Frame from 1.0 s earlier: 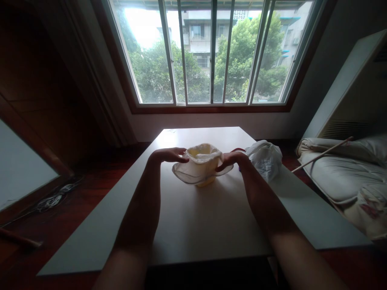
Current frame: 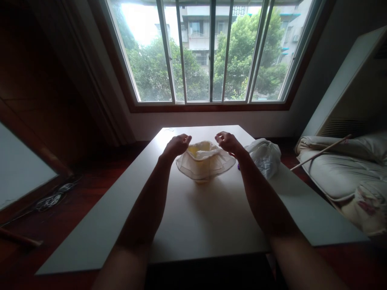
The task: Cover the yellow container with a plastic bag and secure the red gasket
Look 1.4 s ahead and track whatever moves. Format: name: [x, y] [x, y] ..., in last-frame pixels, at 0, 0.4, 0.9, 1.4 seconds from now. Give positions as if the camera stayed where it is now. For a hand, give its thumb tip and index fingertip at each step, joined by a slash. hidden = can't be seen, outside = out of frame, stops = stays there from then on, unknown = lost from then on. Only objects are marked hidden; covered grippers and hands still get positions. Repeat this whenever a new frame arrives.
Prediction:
yellow plastic container: [203, 162] [203, 163] [205, 154] [205, 151]
left hand: [189, 140]/[189, 141] [194, 152]/[193, 152] [195, 142]/[194, 143] [195, 147]/[196, 142]
right hand: [217, 139]/[217, 137] [212, 150]/[214, 155] [215, 140]/[214, 145] [215, 141]/[214, 144]

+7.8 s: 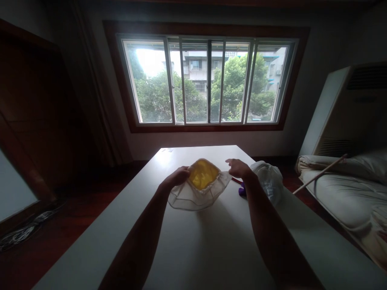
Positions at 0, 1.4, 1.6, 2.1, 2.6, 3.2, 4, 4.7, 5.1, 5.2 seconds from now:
translucent white plastic bag: [197, 195] [205, 183] stops
red gasket ring: [238, 180] [238, 180] [238, 180] [238, 180] [226, 176] [209, 162] [197, 168] [196, 180] stops
right hand: [231, 168]/[225, 160] [212, 165]/[214, 165] [224, 163]/[227, 168] unknown

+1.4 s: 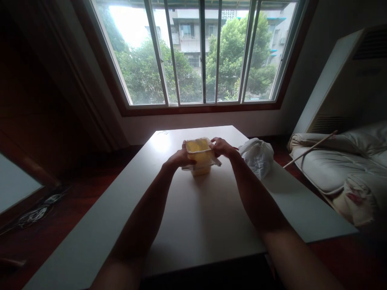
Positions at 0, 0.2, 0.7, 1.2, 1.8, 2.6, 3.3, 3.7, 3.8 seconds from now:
red gasket ring: [236, 150] [236, 150] [236, 150] [219, 149] [198, 128] [185, 135] [182, 144] stops
right hand: [207, 144]/[209, 144] [219, 142]/[222, 147] unknown

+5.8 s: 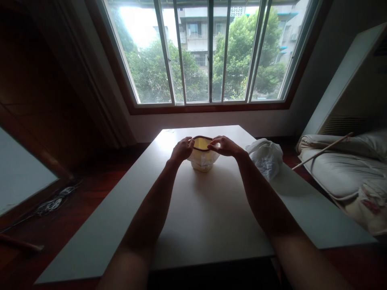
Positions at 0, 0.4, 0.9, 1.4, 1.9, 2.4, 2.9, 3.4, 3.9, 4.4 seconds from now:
yellow plastic container: [203, 155] [203, 156] [204, 155] [215, 150] [232, 139] [240, 138] [243, 140] stops
translucent white plastic bag: [203, 159] [204, 160] [205, 160] [215, 150] [229, 139] [238, 138] [241, 140] stops
red gasket ring: [202, 143] [202, 143] [204, 144] [215, 137] [233, 129] [241, 129] [244, 130] stops
left hand: [195, 141]/[193, 138] [200, 145]/[197, 143] [196, 145]/[197, 140] [200, 153]/[196, 148] [204, 165]/[204, 164] [204, 165]/[204, 164] [197, 165]/[192, 157] [199, 175]/[194, 167] [199, 175]/[194, 167] unknown
right hand: [207, 147]/[209, 147] [209, 148]/[209, 143] [211, 150]/[210, 148] [221, 143]/[218, 141] [235, 135]/[235, 133] [249, 133]/[249, 130] [217, 164]/[221, 155] [217, 172]/[221, 164] stops

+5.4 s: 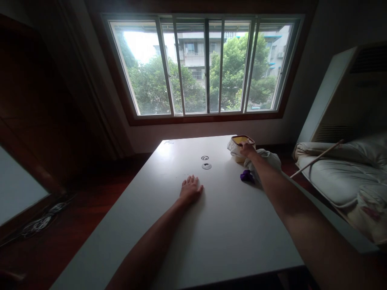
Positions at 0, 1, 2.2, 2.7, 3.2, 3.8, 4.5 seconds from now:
yellow plastic container: [241, 148] [205, 168] hidden hidden [209, 173] [211, 183] [200, 169]
translucent white plastic bag: [238, 149] [199, 168] hidden hidden [211, 183] [219, 173] [227, 162]
red gasket ring: [242, 140] [208, 165] [228, 164] [233, 170] stops
left hand: [202, 185]/[198, 178] [206, 182]/[191, 162] unknown
right hand: [238, 145]/[238, 145] [214, 182]/[211, 181] [227, 174]/[226, 174] [218, 178]/[221, 163] [225, 174]/[226, 176] [218, 182]/[220, 170] [246, 166]/[240, 163]

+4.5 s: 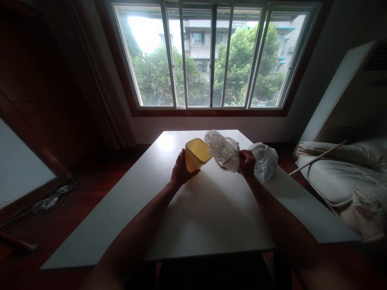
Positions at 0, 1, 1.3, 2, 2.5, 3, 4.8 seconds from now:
yellow plastic container: [196, 155] [185, 152] stops
translucent white plastic bag: [223, 151] [209, 163] [202, 160] [149, 160] [151, 165] stops
red gasket ring: [228, 159] [228, 159] [228, 159] [217, 161] stops
white plastic bag with handles: [264, 161] [264, 161] [264, 161] [264, 161] [262, 161] [242, 149] [204, 185]
left hand: [199, 170]/[183, 149] [213, 181]/[209, 157] [192, 166]/[199, 162] [167, 162]/[162, 157] [185, 160]/[178, 146] [194, 163]/[196, 153] [209, 171]/[207, 172]
right hand: [242, 156]/[236, 154] [215, 170]/[215, 172] [216, 169]/[214, 159] [218, 167]/[214, 161] [259, 158]/[267, 154] [246, 154]/[244, 149] [215, 169]/[211, 169]

